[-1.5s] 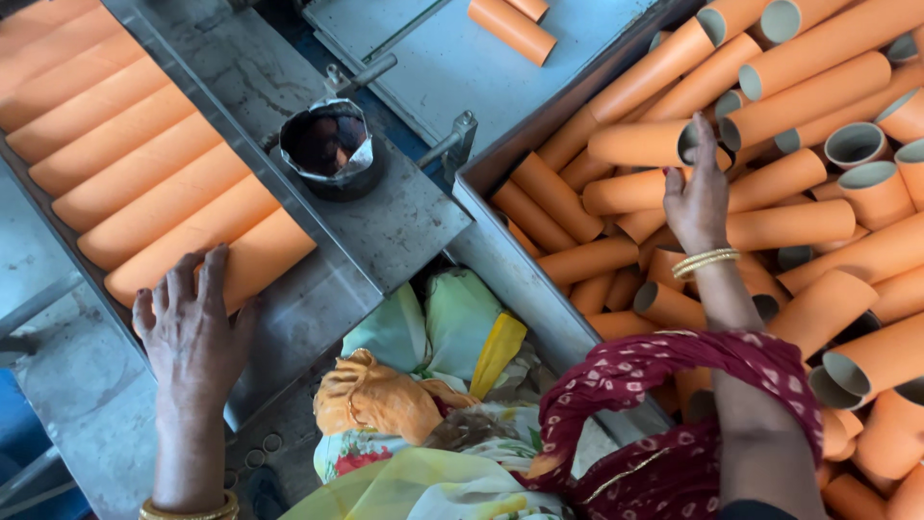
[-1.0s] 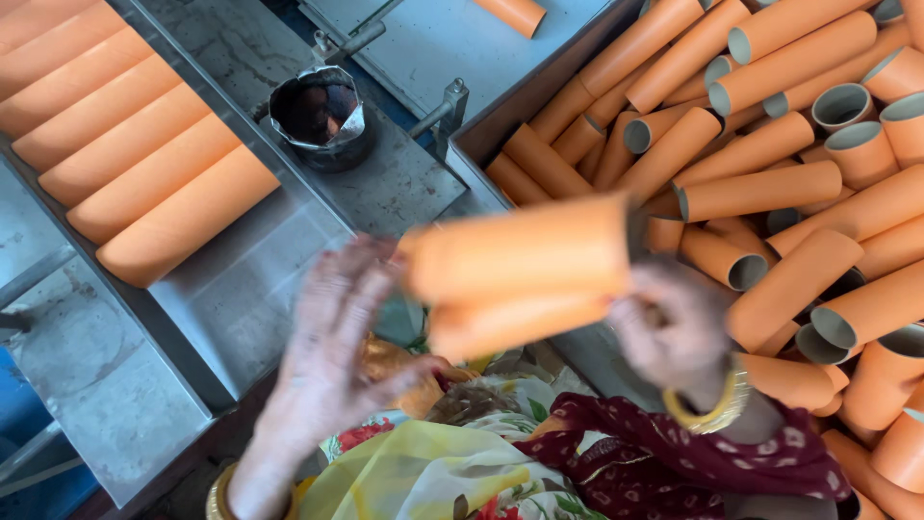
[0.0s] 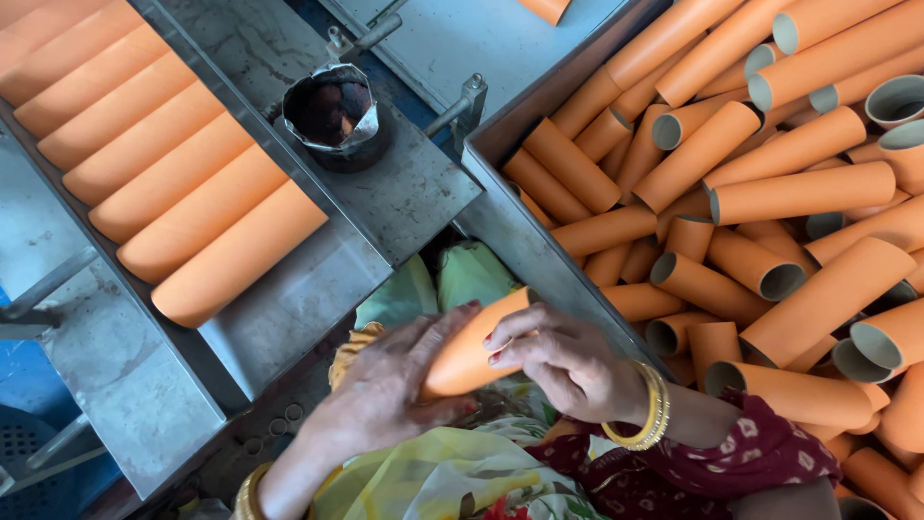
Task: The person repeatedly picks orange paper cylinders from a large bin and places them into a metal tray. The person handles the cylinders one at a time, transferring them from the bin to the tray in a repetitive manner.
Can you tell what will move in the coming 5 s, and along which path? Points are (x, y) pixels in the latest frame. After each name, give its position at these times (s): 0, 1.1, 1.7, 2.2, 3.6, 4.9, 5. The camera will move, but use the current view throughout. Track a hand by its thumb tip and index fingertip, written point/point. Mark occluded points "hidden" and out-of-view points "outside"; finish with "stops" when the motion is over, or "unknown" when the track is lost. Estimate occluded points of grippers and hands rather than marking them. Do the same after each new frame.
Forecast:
orange paper cylinder: (476, 347) (244, 240) (230, 233) (138, 236) stops
orange paper cylinder: hidden hidden (586, 168) (420, 392) (174, 212) stops
orange paper cylinder: hidden hidden (694, 133) (556, 275) (248, 250) (190, 191) (190, 191)
orange paper cylinder: hidden hidden hidden hidden (641, 217) (237, 209) (236, 220)
left hand: (466, 418)/(467, 307) (271, 280)/(216, 213) (276, 264)/(219, 206) (449, 371)/(435, 286) (274, 288)/(226, 213) (231, 278)/(181, 209) (226, 279)/(179, 218)
right hand: (518, 349)/(505, 361) (512, 164)/(511, 155) (654, 176)/(659, 161) (540, 333)/(548, 338) (602, 211)/(610, 164) (661, 318)/(680, 260) (670, 307)/(694, 255)

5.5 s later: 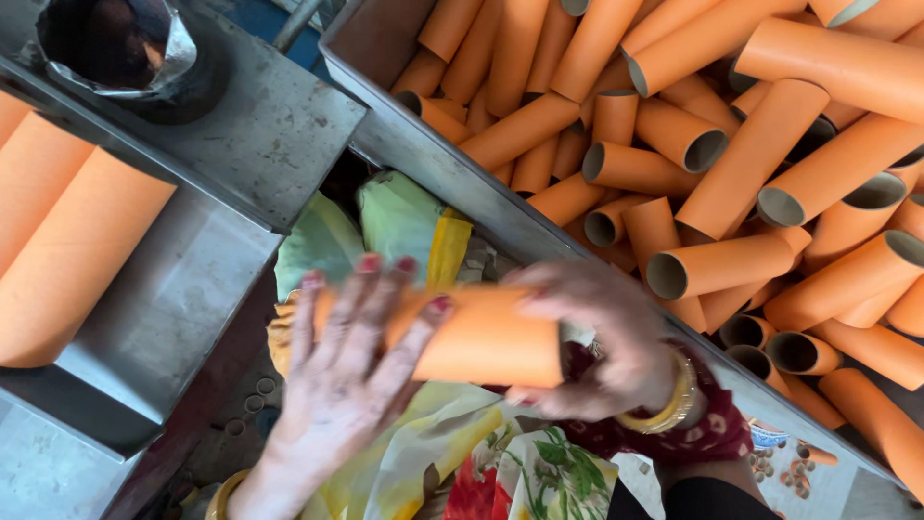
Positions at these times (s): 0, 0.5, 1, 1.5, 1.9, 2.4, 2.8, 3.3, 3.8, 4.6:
orange paper cylinder: (450, 335) (94, 235) outside stops
orange paper cylinder: (722, 266) (704, 265) (696, 246) (249, 243) (29, 218) (62, 223) (40, 236) outside stops
orange paper cylinder: hidden hidden hidden hidden hidden hidden (716, 79) (364, 334) (79, 234) outside
orange paper cylinder: hidden hidden hidden hidden hidden hidden (642, 191) (407, 312) (423, 300) (160, 274)
orange paper cylinder: hidden hidden hidden hidden hidden hidden (662, 149) (337, 476) (373, 373) (355, 376)
left hand: (420, 353)/(428, 288) (125, 287)/(26, 249) (334, 321)/(271, 238) (245, 307)/(176, 226) (95, 286)/outside (101, 290)/(2, 245) (95, 287)/(10, 249) (380, 402)/(387, 286) (130, 294)/(26, 239) (239, 321)/(148, 249)
right hand: (530, 399)/(539, 304) (673, 273)/(688, 236) (810, 261)/(816, 243) (588, 202)/(591, 153) (584, 197)/(586, 167) (616, 191)/(601, 160) (750, 152)/(789, 75) (502, 331)/(468, 322) (515, 298)/(484, 304) (500, 314)/(512, 304)

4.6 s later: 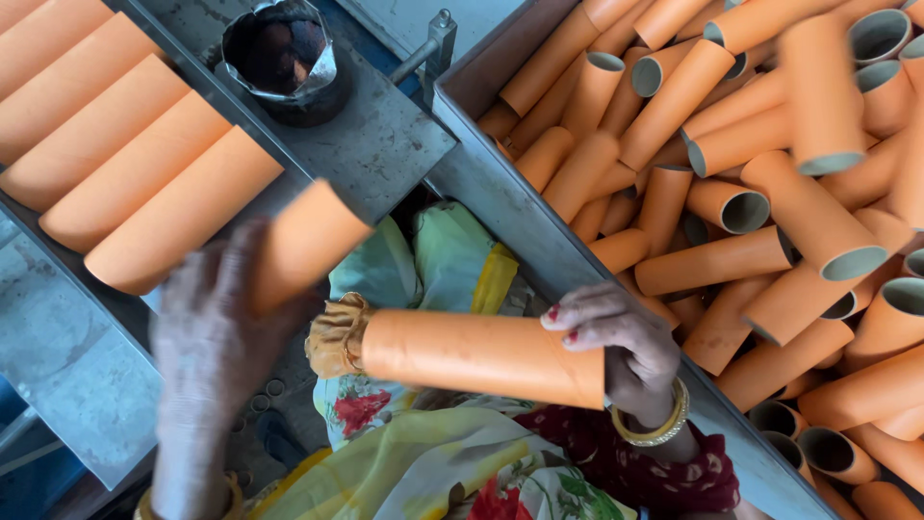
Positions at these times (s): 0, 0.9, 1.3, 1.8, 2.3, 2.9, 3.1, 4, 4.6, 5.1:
orange paper cylinder: (296, 248) (88, 216) (88, 216) (88, 216) (88, 216) (88, 216) (88, 216) (88, 216) (88, 216) hidden
orange paper cylinder: (484, 358) (223, 267) (202, 264) (77, 171) stops
orange paper cylinder: hidden (612, 85) (623, 92) (509, 149) (208, 251) (216, 257) (217, 259) (122, 168) stops
orange paper cylinder: hidden hidden hidden hidden (572, 111) (581, 110) (568, 119) (431, 315) (176, 233) (176, 233)
orange paper cylinder: hidden hidden hidden hidden hidden hidden hidden (483, 337) (426, 316) (295, 274)
left hand: (310, 306)/(259, 227) (291, 294)/(238, 206) (271, 274)/(217, 201) (392, 313)/(365, 245) (259, 283)/(211, 194) (278, 276)/(217, 211) (275, 276)/(213, 214) (424, 352)/(407, 250) (347, 320)/(300, 242) (324, 318)/(274, 232)
right hand: (556, 348)/(571, 340) (593, 144)/(611, 97) (621, 138)/(659, 110) (644, 187)/(673, 126) (605, 183)/(628, 141) (597, 126)/(609, 77) (601, 129)/(596, 119) (527, 337)/(522, 330) (480, 334)/(460, 334) (555, 188)/(532, 172)

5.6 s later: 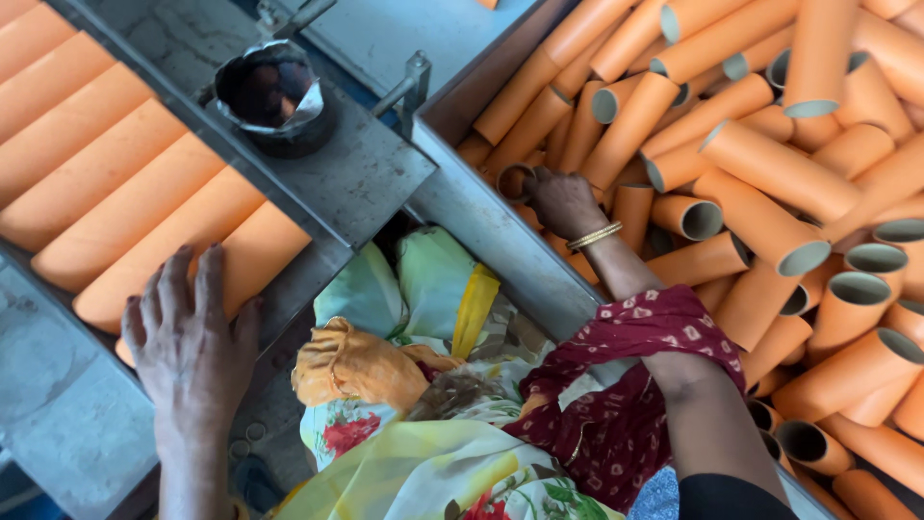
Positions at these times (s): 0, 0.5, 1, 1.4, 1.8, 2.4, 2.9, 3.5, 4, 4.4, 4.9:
orange paper cylinder: (243, 263) (209, 221) (209, 221) (209, 221) (209, 221) (209, 221) (209, 221) hidden hidden hidden hidden
orange paper cylinder: (517, 185) (496, 262) (237, 274) (233, 266) (240, 263) (121, 233) stops
orange paper cylinder: (761, 221) (761, 221) (761, 221) (750, 208) (746, 203) (769, 209) (422, 317) (169, 255) outside stops
orange paper cylinder: hidden hidden hidden hidden hidden hidden hidden (686, 203) (269, 414) (159, 333) outside
orange paper cylinder: hidden hidden hidden hidden hidden hidden hidden hidden (434, 325) (384, 385) (289, 425)
left hand: (256, 302)/(212, 248) (440, 361)/(414, 281) (238, 329)/(182, 271) (228, 325)/(179, 270) (240, 308)/(184, 267) (268, 316)/(222, 259) (395, 366)/(414, 284) (240, 303)/(184, 245) (421, 379)/(400, 309) (257, 347)/(207, 275) (448, 406)/(420, 297)
right hand: (535, 203)/(533, 185) (539, 318)/(541, 318) (838, 288)/(909, 224) (786, 252)/(806, 192) (783, 235)/(778, 194) (824, 225)/(820, 198) (617, 257)/(614, 232) (732, 194)/(739, 195) (628, 277)/(606, 260) (542, 288)/(534, 272) (481, 351)/(473, 347)

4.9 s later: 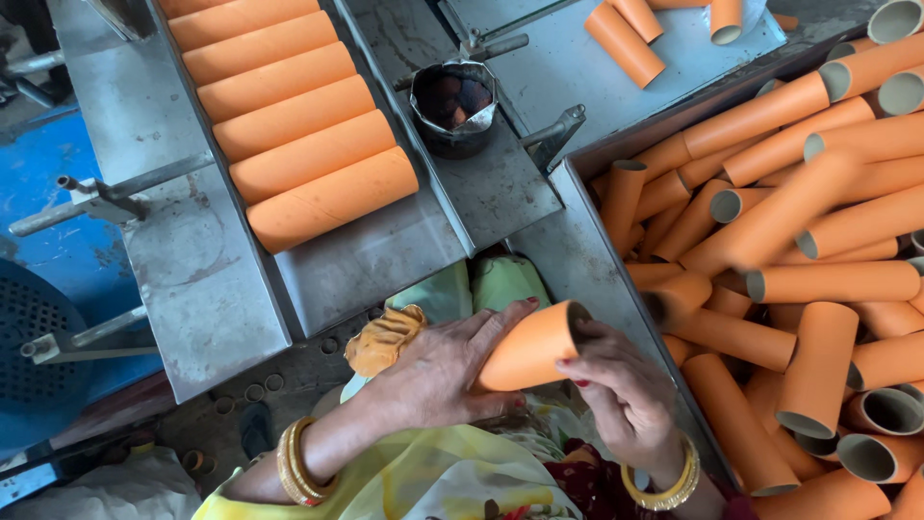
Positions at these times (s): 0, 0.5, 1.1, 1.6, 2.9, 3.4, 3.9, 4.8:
orange paper cylinder: (527, 348) (359, 229) (350, 236) (297, 194) stops
orange paper cylinder: hidden (685, 293) (693, 292) (533, 336) (318, 202) stops
orange paper cylinder: hidden hidden hidden hidden (650, 352) (362, 249) (331, 237) (318, 166)
orange paper cylinder: hidden hidden hidden hidden hidden (710, 347) (722, 321) (342, 243)
left hand: (514, 410)/(525, 305) (363, 261)/(345, 187) (405, 268)/(390, 207) (508, 361)/(550, 292) (542, 391)/(569, 311) (359, 286)/(357, 213) (375, 282)/(360, 218) (377, 275)/(361, 201)
right hand: (573, 371)/(571, 365) (638, 295)/(662, 257) (753, 276)/(733, 242) (616, 367)/(614, 353) (675, 395)/(754, 325) (736, 338)/(784, 301) (734, 358)/(772, 322) (725, 313)/(759, 271)

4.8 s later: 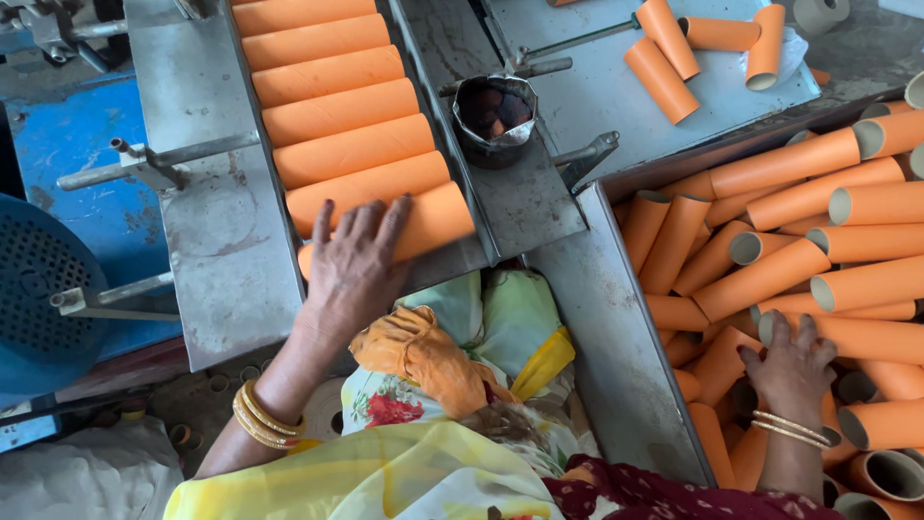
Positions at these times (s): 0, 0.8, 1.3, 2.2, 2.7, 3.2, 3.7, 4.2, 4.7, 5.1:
orange paper cylinder: (393, 231) (440, 162) (440, 162) (440, 162) (440, 162) (440, 162) (440, 162) (440, 162) hidden hidden
orange paper cylinder: hidden (712, 307) (415, 243) (383, 208) (358, 163) stops
orange paper cylinder: hidden hidden hidden (748, 274) (600, 292) (398, 225) (378, 200) (363, 181) (358, 201) (358, 201)
bunch of orange paper cylinders: hidden hidden hidden hidden hidden (664, 234) (660, 251) (713, 274) (640, 273) (379, 265)
left hand: (407, 270)/(402, 197) (536, 353)/(567, 284) (421, 280)/(428, 202) (405, 256)/(402, 193) (534, 330)/(555, 243) (378, 270)/(375, 204) (387, 261)/(374, 205) (383, 255)/(370, 200) (371, 272)/(350, 222) (363, 335)/(328, 253)
right hand: (738, 351)/(776, 313) (803, 346)/(808, 312) (731, 258)/(758, 226) (776, 250)/(806, 229) (655, 348)/(658, 322) (676, 179)/(717, 177) (663, 223)/(677, 211) (723, 281)/(746, 260) (720, 327)/(744, 291) (442, 281)/(438, 245)

